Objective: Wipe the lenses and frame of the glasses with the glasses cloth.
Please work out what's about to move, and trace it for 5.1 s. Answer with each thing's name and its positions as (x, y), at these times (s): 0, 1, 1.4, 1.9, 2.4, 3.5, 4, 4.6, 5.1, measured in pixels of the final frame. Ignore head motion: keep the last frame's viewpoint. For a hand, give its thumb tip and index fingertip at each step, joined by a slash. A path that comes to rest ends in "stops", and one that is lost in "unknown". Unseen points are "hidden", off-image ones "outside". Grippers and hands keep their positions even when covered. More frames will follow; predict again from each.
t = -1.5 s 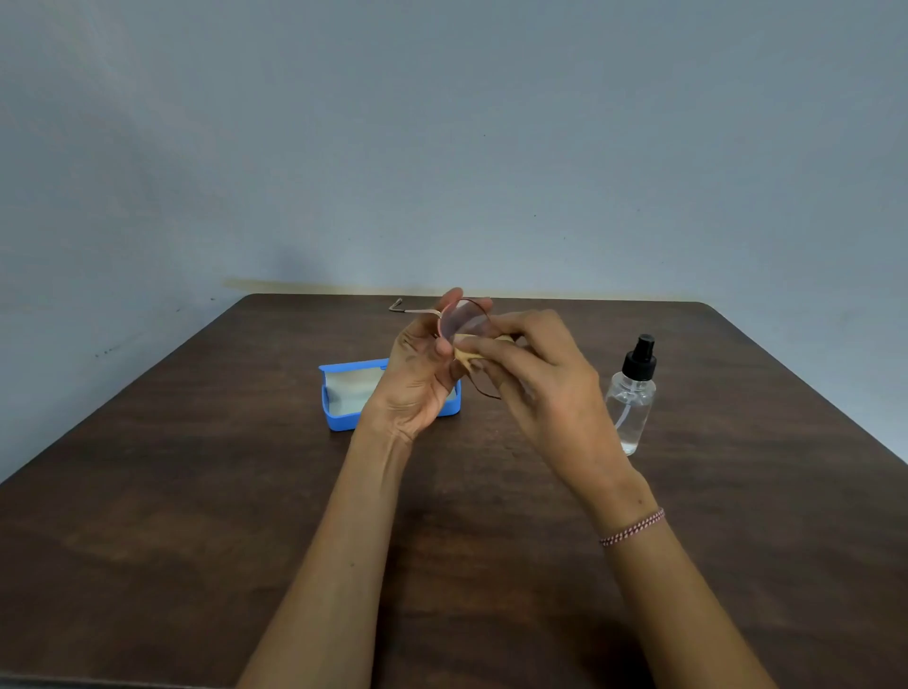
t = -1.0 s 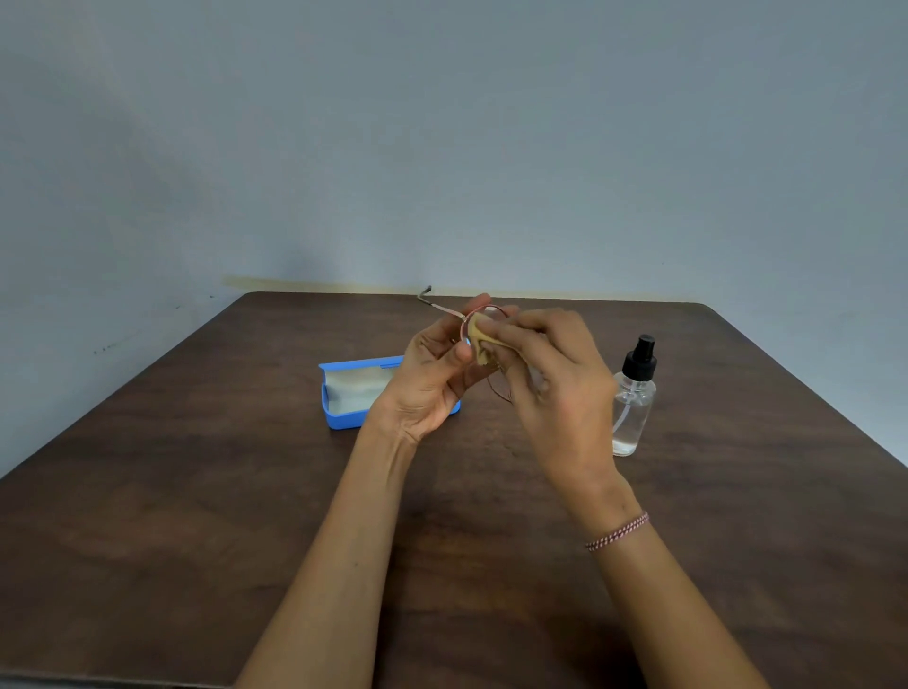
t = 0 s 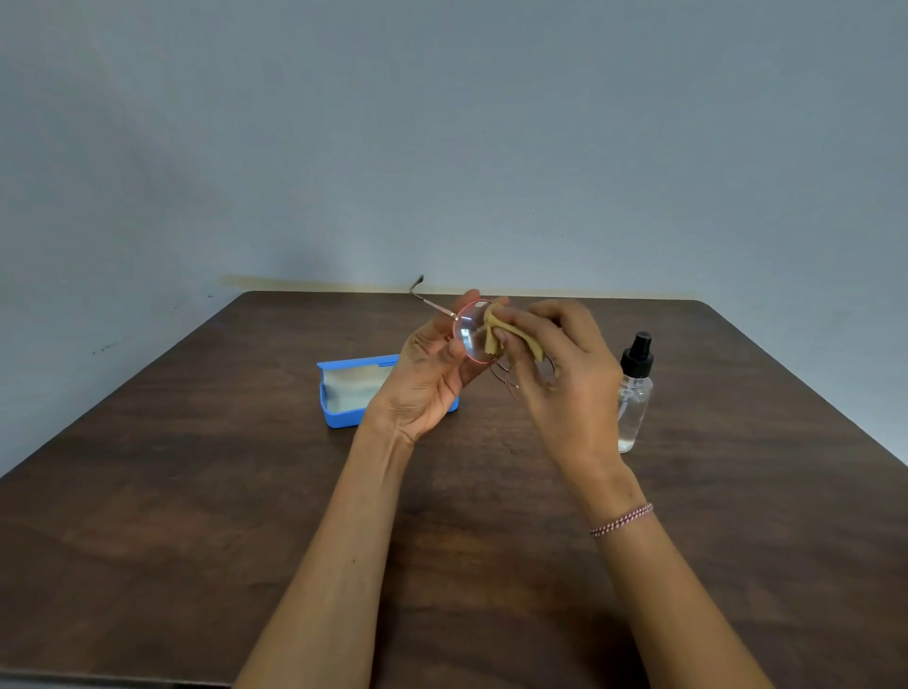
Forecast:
thin metal-framed glasses: (494, 352) (470, 332) (472, 336) (482, 333) (462, 337) (478, 334) (484, 338) (470, 337) (467, 349)
yellow glasses cloth: (504, 332) (478, 344) (490, 342) (479, 346) (486, 360) (515, 345) (503, 355) (490, 356) (497, 334)
left hand: (480, 335)/(492, 299) (452, 312)/(457, 269) (446, 310)/(455, 269) (462, 315)/(472, 274) (431, 307)/(446, 269) (420, 286)/(458, 291) (447, 304)/(458, 319) (438, 331)/(433, 329) (449, 349)/(441, 341)
right hand: (511, 330)/(506, 303) (480, 340)/(473, 319) (492, 338)/(485, 318) (482, 343)/(475, 317) (491, 357)/(479, 333) (514, 344)/(501, 330) (501, 357)/(501, 338) (495, 368)/(489, 349) (494, 330)/(494, 309)

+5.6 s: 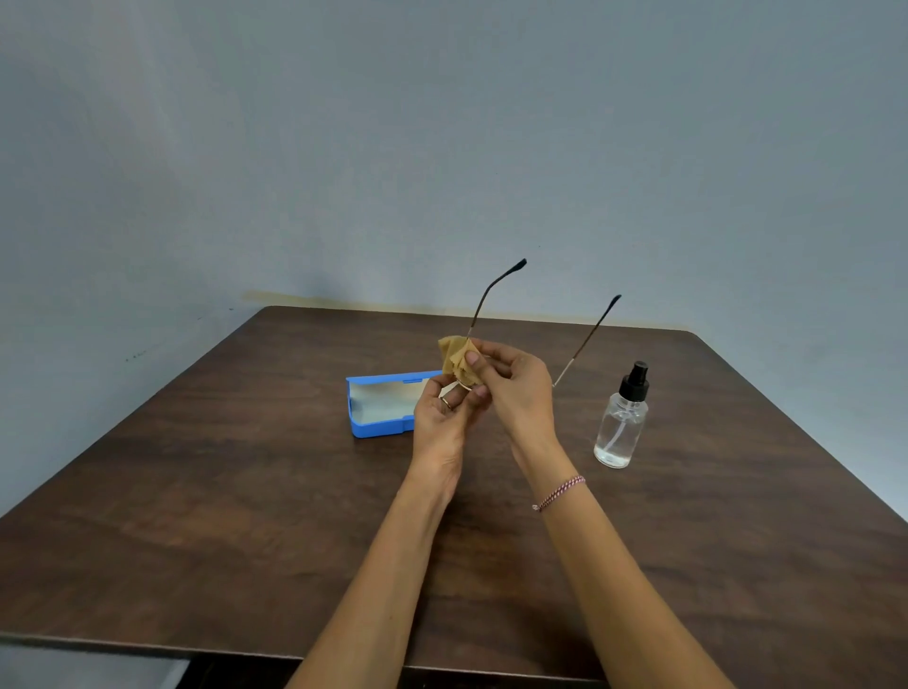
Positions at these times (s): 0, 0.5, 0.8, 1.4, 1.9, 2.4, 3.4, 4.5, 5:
thin metal-framed glasses: (497, 386) (506, 392) (506, 395) (501, 394) (501, 389) (506, 392) (500, 390) (473, 373) (479, 375)
yellow glasses cloth: (460, 359) (464, 354) (483, 290) (458, 358) (469, 311) (481, 281) (493, 357) (529, 376) (531, 381)
left hand: (488, 383)/(472, 365) (495, 389)/(483, 372) (490, 380)/(481, 371) (482, 382)/(474, 371) (484, 381)/(470, 375) (487, 380)/(471, 372) (484, 385)/(464, 369) (447, 365)/(432, 361) (472, 375)/(470, 358)
right hand: (468, 354)/(467, 343) (462, 349)/(461, 346) (480, 286)/(480, 281) (456, 353)/(458, 345) (465, 311)/(465, 304) (477, 279)/(479, 273) (494, 356)/(495, 350) (527, 374)/(526, 369) (531, 374)/(529, 372)

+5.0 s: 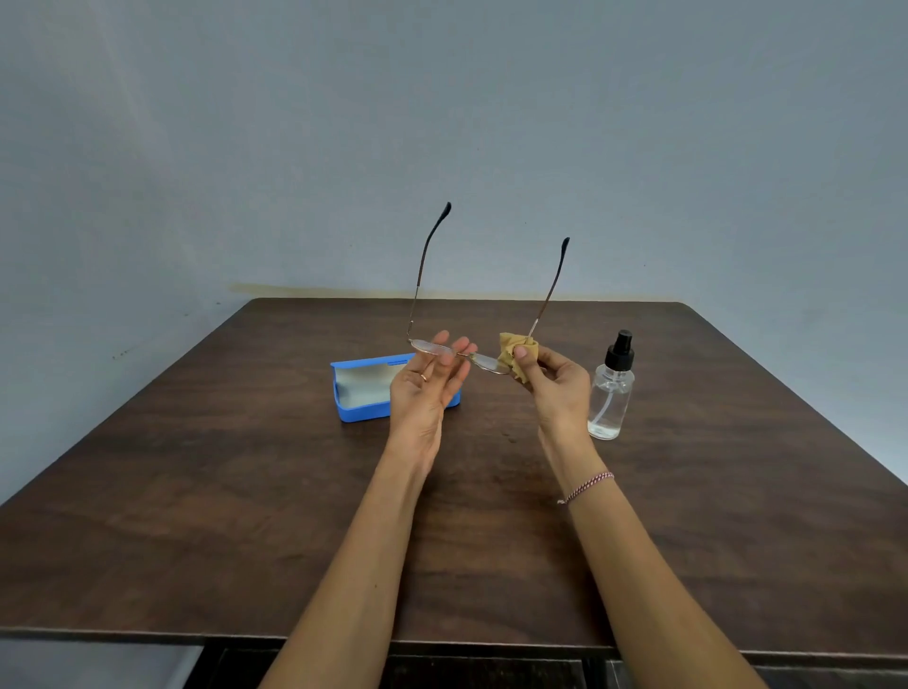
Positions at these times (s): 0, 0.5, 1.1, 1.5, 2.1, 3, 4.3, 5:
thin metal-framed glasses: (463, 352) (442, 361) (437, 359) (456, 370) (444, 365) (432, 363) (452, 373) (424, 364)
yellow glasses cloth: (516, 355) (501, 360) (499, 362) (552, 330) (519, 355) (505, 357) (557, 326) (570, 319)
left hand: (454, 351)/(453, 335) (448, 356)/(457, 354) (444, 354)/(448, 353) (461, 363)/(467, 363) (451, 359)/(458, 361) (439, 357)/(446, 358) (452, 370)/(455, 366) (425, 361)/(432, 359)
right hand: (515, 349)/(514, 346) (497, 354)/(498, 351) (494, 356)/(496, 350) (553, 324)/(558, 318) (511, 347)/(515, 343) (496, 353)/(503, 344) (551, 323)/(561, 314) (568, 314)/(574, 309)

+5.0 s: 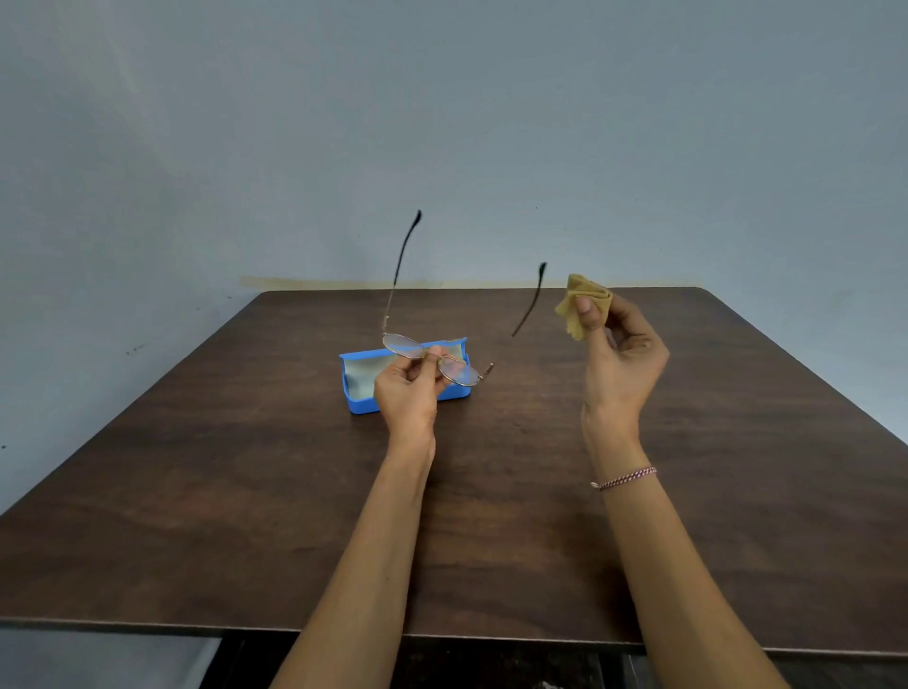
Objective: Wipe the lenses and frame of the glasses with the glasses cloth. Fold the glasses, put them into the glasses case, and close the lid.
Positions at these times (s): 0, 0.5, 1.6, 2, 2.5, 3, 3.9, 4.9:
thin metal-framed glasses: (433, 354) (411, 348) (448, 378) (507, 405) (540, 416) (561, 439) (553, 441) (553, 441)
yellow glasses cloth: (583, 304) (456, 426) (416, 468) (416, 468) (416, 468) (416, 468) (416, 468) (424, 472)
left hand: (434, 351)/(441, 349) (412, 342)/(415, 341) (452, 373)/(453, 370) (510, 398)/(469, 374) (476, 403)/(485, 389) (502, 428)/(496, 411) (487, 418)/(478, 396) (413, 443)/(385, 417)
right hand: (582, 299)/(587, 294) (446, 435)/(450, 410) (515, 383)/(517, 374) (568, 396)/(573, 395) (605, 410)/(607, 407) (622, 430)/(620, 422) (633, 437)/(633, 426) (447, 451)/(428, 439)

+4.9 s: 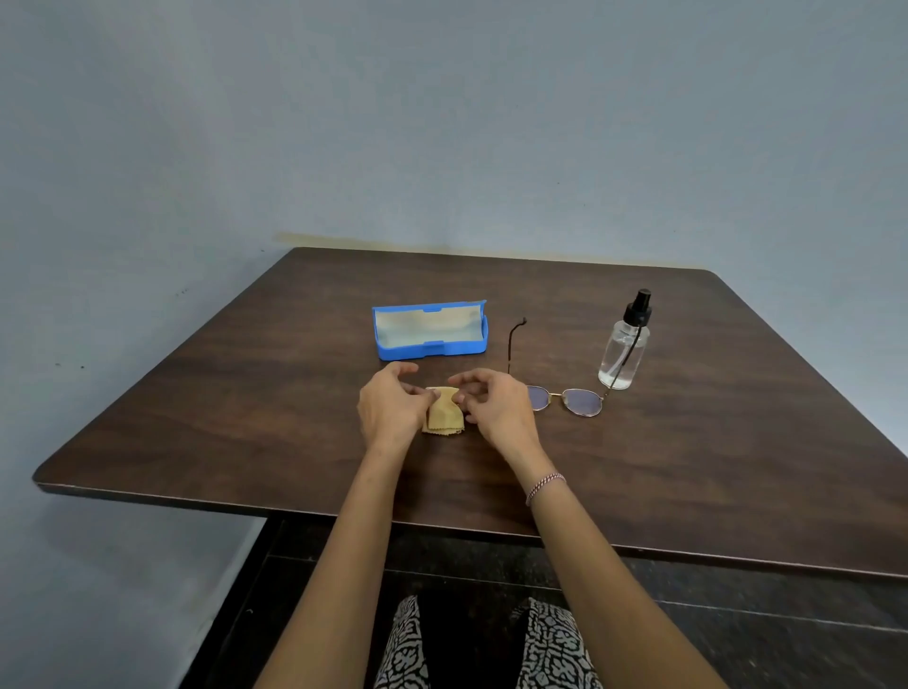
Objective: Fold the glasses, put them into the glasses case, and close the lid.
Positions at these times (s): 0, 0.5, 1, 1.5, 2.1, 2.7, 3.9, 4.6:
yellow glasses cloth: (444, 411) (433, 389) (412, 355) (397, 331) (413, 323) (424, 325) (422, 333) (419, 334)
left hand: (435, 387)/(411, 364) (421, 367)/(399, 352) (405, 346)/(387, 344) (386, 323)/(388, 329) (370, 313)/(374, 318) (388, 313)/(381, 313) (382, 327)/(377, 326) (374, 332)/(369, 332)
right hand: (464, 396)/(448, 384) (425, 399)/(427, 365) (421, 342)/(413, 346) (407, 319)/(397, 329) (455, 311)/(454, 313) (462, 319)/(470, 317) (463, 329)/(473, 325) (463, 327)/(471, 327)

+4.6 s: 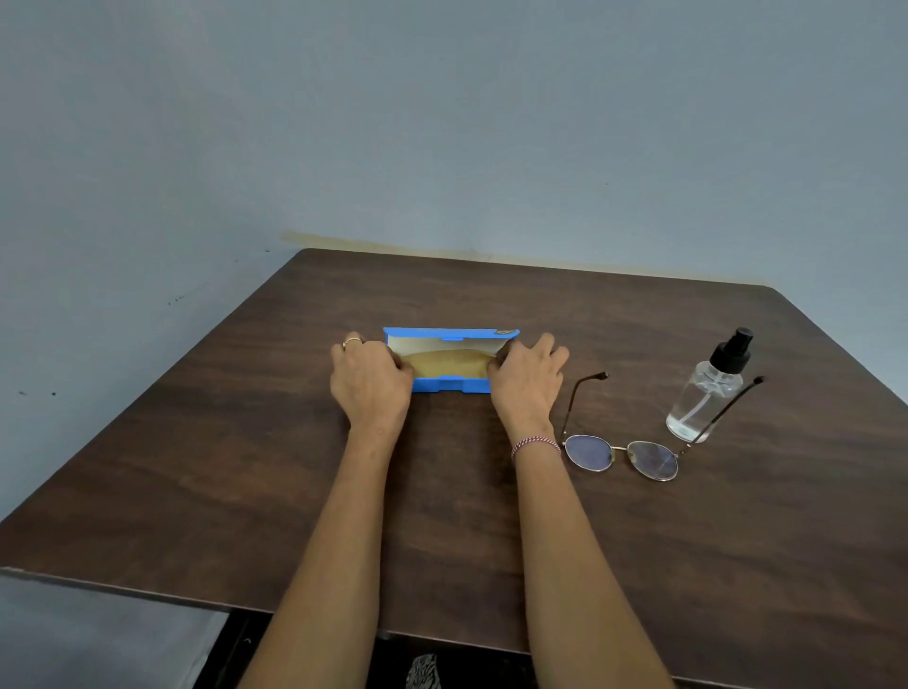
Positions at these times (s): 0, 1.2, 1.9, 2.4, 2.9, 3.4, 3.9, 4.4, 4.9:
thin metal-framed glasses: (620, 449) (620, 449) (620, 449) (620, 449) (620, 449) (620, 449) (617, 436) (587, 414) (585, 407)
yellow glasses cloth: (450, 364) (454, 371) (458, 382) (477, 428) stops
left hand: (398, 360)/(390, 359) (399, 365)/(397, 364) (392, 375)/(395, 374) (419, 374)/(412, 372) (497, 425)/(488, 412) (551, 429)/(544, 406) (559, 414)/(564, 415) (541, 407)/(555, 398) (527, 395)/(527, 379)
right hand: (501, 355)/(510, 354) (508, 370)/(516, 356) (513, 369)/(517, 371) (489, 387)/(501, 372) (557, 454)/(558, 458) (705, 448)/(721, 456) (685, 439)/(683, 431) (660, 414)/(651, 388) (653, 418)/(633, 394)

